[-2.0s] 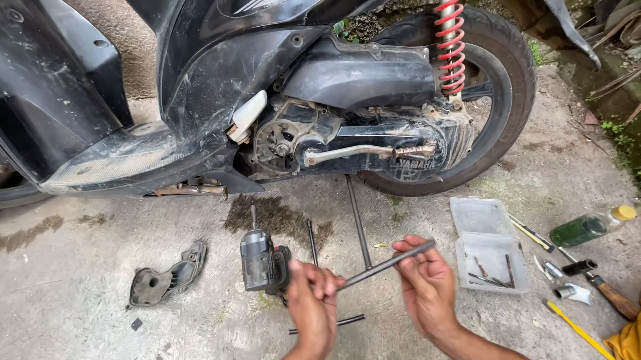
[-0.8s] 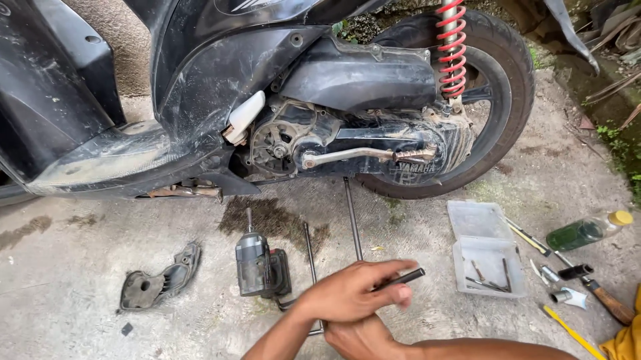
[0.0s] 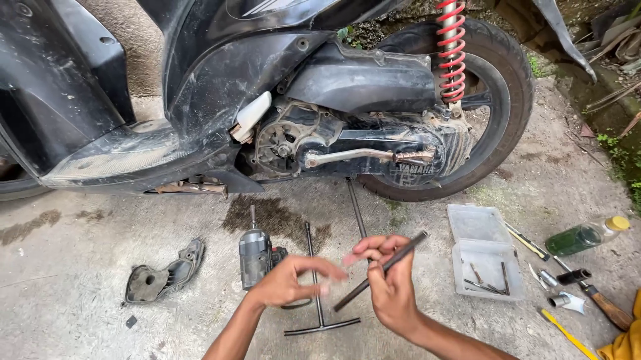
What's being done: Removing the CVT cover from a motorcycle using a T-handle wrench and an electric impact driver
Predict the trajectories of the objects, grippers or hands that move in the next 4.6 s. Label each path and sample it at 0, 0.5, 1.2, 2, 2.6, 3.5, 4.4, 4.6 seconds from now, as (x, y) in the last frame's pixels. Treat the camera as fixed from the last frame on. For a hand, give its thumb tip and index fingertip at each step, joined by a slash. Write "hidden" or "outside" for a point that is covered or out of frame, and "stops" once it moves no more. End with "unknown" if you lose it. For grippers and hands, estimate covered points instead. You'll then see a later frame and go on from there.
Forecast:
large T-handle socket wrench: (365, 236) (357, 248) (357, 247) (366, 257) (358, 259) (361, 247) (343, 251) (348, 243)
left hand: (328, 290)/(328, 283) (411, 280)/(406, 272) (316, 209)/(322, 200) (346, 191)/(349, 185) (347, 190)/(349, 185) (344, 200)/(355, 207) (266, 246)/(291, 264) (276, 238)/(296, 258)
right hand: (369, 265)/(376, 248) (358, 310)/(360, 306) (355, 284)/(355, 286) (374, 279)/(381, 289) (365, 281)/(351, 261) (364, 282)/(367, 258) (361, 300)/(353, 319) (367, 295)/(373, 307)

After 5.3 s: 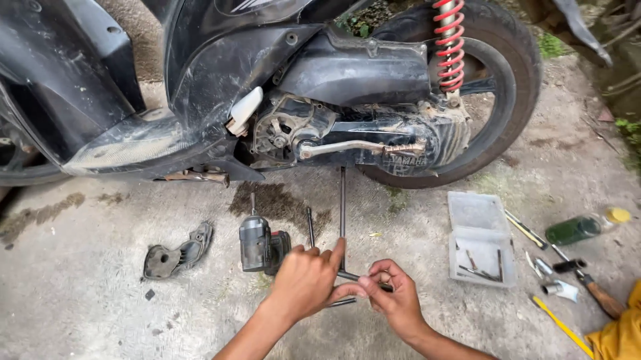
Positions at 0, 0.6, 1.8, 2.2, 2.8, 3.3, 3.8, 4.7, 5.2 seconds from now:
large T-handle socket wrench: (343, 232) (337, 235) (328, 235) (320, 223) (331, 234) (333, 246) (324, 232) (331, 239) (332, 247)
left hand: (364, 296)/(334, 242) (341, 273)/(337, 247) (317, 264)/(316, 289) (312, 266)/(316, 292) (302, 263)/(299, 248) (309, 259)/(319, 288) (296, 238)/(309, 256) (303, 239)/(307, 256) (309, 250)/(318, 281)
right hand: (364, 285)/(371, 275) (369, 273)/(358, 276) (327, 267)/(337, 234) (325, 251)/(318, 245) (325, 250)/(326, 259) (354, 265)/(342, 269) (325, 254)/(336, 231) (340, 262)/(348, 242) (347, 262)/(344, 262)

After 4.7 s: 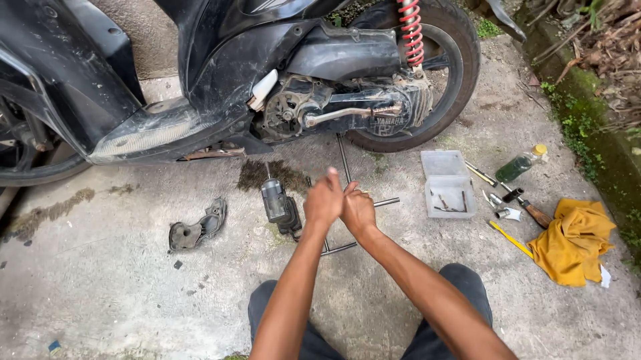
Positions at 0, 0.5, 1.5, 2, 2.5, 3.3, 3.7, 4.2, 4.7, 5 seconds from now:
large T-handle socket wrench: (348, 177) (350, 181) (344, 176) (349, 171) (337, 168) (347, 176) (341, 179) (345, 175) (347, 173) (353, 173)
left hand: (334, 171)/(333, 190) (339, 178)/(343, 207) (317, 177)/(322, 192) (331, 180)/(343, 211) (318, 193)/(345, 209) (326, 179)/(347, 192) (327, 190)/(349, 202) (334, 173)/(334, 178) (352, 179)/(352, 181) (339, 167)/(347, 177)
right hand: (353, 198)/(358, 182) (362, 192)/(358, 197) (342, 189)/(344, 182) (357, 188)/(356, 171) (340, 169)/(351, 178) (339, 200)/(346, 190) (346, 205)/(359, 187) (351, 204)/(353, 200) (368, 201)/(340, 213) (357, 201)/(354, 193)

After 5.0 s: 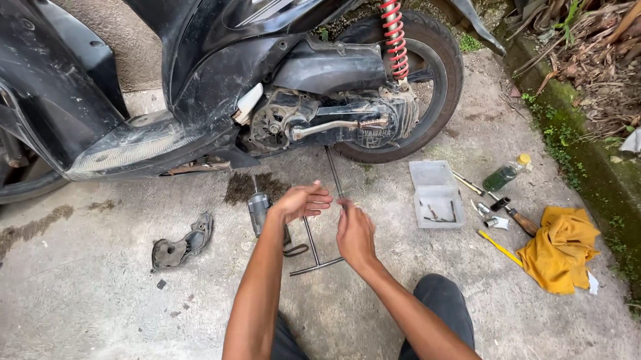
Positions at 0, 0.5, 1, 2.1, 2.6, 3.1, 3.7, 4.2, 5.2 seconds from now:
large T-handle socket wrench: (337, 186) (335, 193) (334, 202) (331, 215) (329, 219) (328, 228) (343, 235) (366, 226) (365, 151)
CVT cover bolt: hidden hidden hidden hidden hidden hidden (415, 189) (437, 197) hidden
left hand: (322, 180)/(330, 190) (339, 191)/(336, 193) (339, 199)/(335, 205) (335, 197)/(339, 203) (335, 208)/(336, 213) (332, 215)/(335, 220) (345, 227)/(349, 229) (368, 211)/(373, 214) (361, 132)/(366, 138)
right hand: (341, 214)/(338, 206) (399, 188)/(406, 183) (326, 182)/(329, 187) (332, 150)/(328, 151) (333, 148)/(326, 147) (332, 149)/(329, 149) (412, 193)/(410, 199) (429, 245)/(380, 241) (377, 171)/(372, 164)

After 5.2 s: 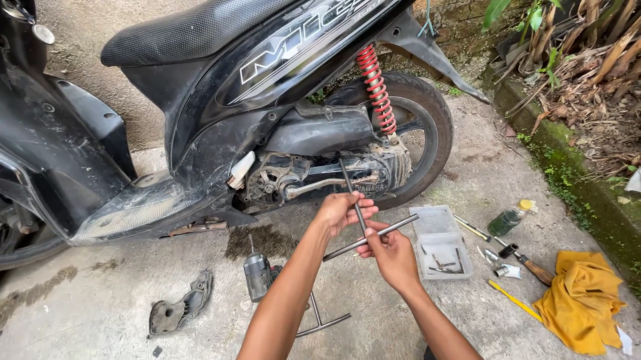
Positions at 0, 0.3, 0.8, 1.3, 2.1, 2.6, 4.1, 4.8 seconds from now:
large T-handle socket wrench: (359, 211) (356, 208) (351, 198) (346, 205) (344, 225) (347, 226) (358, 235) (354, 243)
left hand: (354, 192)/(360, 197) (354, 190)/(359, 195) (349, 179)/(345, 193) (348, 197)/(347, 201) (350, 204)/(348, 207) (349, 198)/(349, 205) (353, 199)/(357, 205) (351, 211)/(356, 215)
right hand: (370, 233)/(366, 225) (370, 230)/(366, 224) (357, 225)/(351, 215) (355, 209)/(349, 226) (342, 219)/(338, 231) (342, 218)/(338, 230) (349, 178)/(338, 168) (346, 175)/(346, 169)

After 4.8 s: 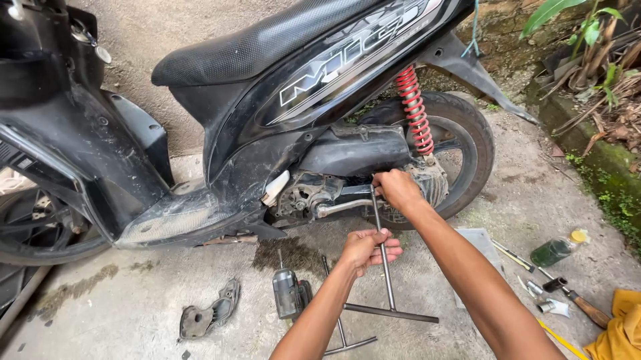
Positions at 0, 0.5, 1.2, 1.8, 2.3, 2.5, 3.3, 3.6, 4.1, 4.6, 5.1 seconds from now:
large T-handle socket wrench: (385, 264) (359, 295) (296, 279) (274, 257) (268, 257) (269, 256) (267, 258) (257, 253) (258, 255) (260, 263) (262, 263)
left hand: (383, 230)/(387, 235) (359, 265)/(366, 265) (296, 256)/(300, 260) (278, 227)/(280, 230) (274, 226)/(275, 230) (274, 226)/(274, 230) (274, 226)/(275, 233) (269, 229)/(266, 235) (238, 225)/(248, 237) (267, 237)/(266, 240) (260, 234)/(258, 234)
right hand: (378, 192)/(378, 187) (476, 252)/(480, 251) (301, 312)/(293, 323) (271, 275)/(259, 287) (268, 268)/(256, 274) (268, 268)/(256, 272) (270, 270)/(258, 274) (253, 267)/(240, 269) (251, 257)/(252, 264) (255, 257)/(253, 265) (253, 254)/(252, 259)

